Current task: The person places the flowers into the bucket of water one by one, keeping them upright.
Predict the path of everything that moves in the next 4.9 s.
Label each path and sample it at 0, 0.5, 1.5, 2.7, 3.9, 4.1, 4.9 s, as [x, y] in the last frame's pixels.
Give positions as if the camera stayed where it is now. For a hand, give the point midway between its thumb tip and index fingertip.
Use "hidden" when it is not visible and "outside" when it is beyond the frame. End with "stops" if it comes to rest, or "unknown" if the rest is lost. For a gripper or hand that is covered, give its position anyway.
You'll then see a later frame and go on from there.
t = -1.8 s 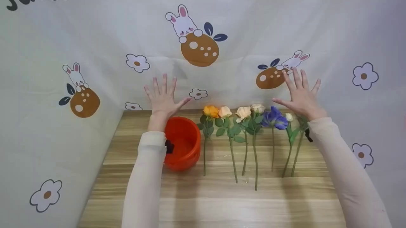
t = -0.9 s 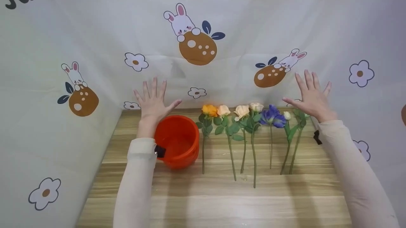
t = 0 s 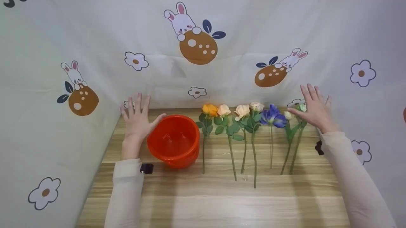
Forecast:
left hand: [154, 106] [152, 121] [152, 139] stops
right hand: [292, 99] [287, 105] [270, 119] [229, 133] [206, 144] [204, 146] [201, 147]

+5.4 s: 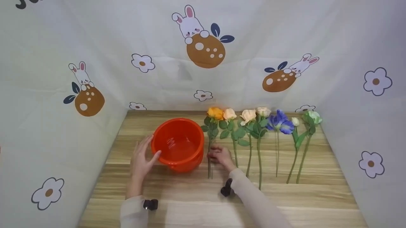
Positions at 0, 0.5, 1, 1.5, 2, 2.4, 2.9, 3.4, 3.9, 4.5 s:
orange rose: [211, 130] [212, 130] [215, 129] [216, 125] [217, 120] [217, 114] [217, 104] [214, 94] [210, 89] [195, 89]
right hand: [208, 152] [209, 151] [213, 150] [215, 146] [214, 145] [215, 142] [214, 137] [211, 132] [205, 126] [188, 125]

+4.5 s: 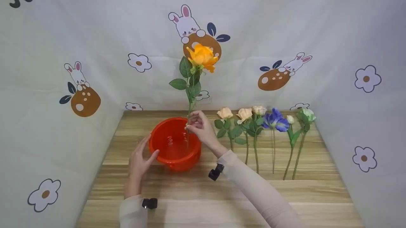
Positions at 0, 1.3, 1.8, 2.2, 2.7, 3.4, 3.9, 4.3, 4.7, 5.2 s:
orange rose: [192, 88] [168, 114] [167, 116] stops
right hand: [185, 123] [172, 144] [173, 145] [170, 141] [168, 136] [179, 128] [193, 125] [205, 127] [215, 132] [226, 139]

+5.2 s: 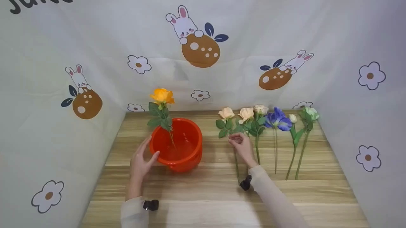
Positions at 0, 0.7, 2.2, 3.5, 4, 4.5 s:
peach rose with long stem: [231, 133] [231, 133] [230, 135] [227, 116] [224, 108] [218, 97]
right hand: [227, 140] [234, 147] [232, 146] [228, 131] [225, 123] [219, 114]

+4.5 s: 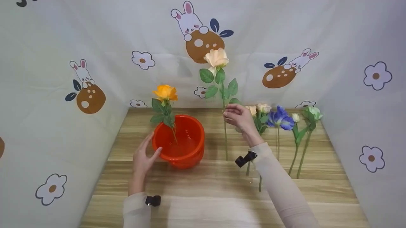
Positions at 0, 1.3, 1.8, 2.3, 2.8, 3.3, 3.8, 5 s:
peach rose with long stem: [223, 94] [191, 81] [185, 100] [177, 109] [175, 114] stops
right hand: [222, 112] [189, 102] [184, 117] [180, 125] [179, 130] [177, 131] [179, 126] [208, 112]

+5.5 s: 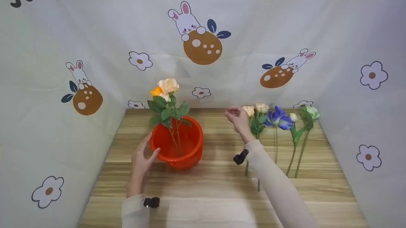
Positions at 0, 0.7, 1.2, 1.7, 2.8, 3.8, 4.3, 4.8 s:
peach rose with shorter stem: [252, 125] [252, 125] [252, 125] [252, 125] [248, 131] [243, 128] [244, 121] [242, 113]
right hand: [224, 113] [243, 122] [247, 130] [249, 134] [245, 141] [240, 139] [240, 133] [238, 126]

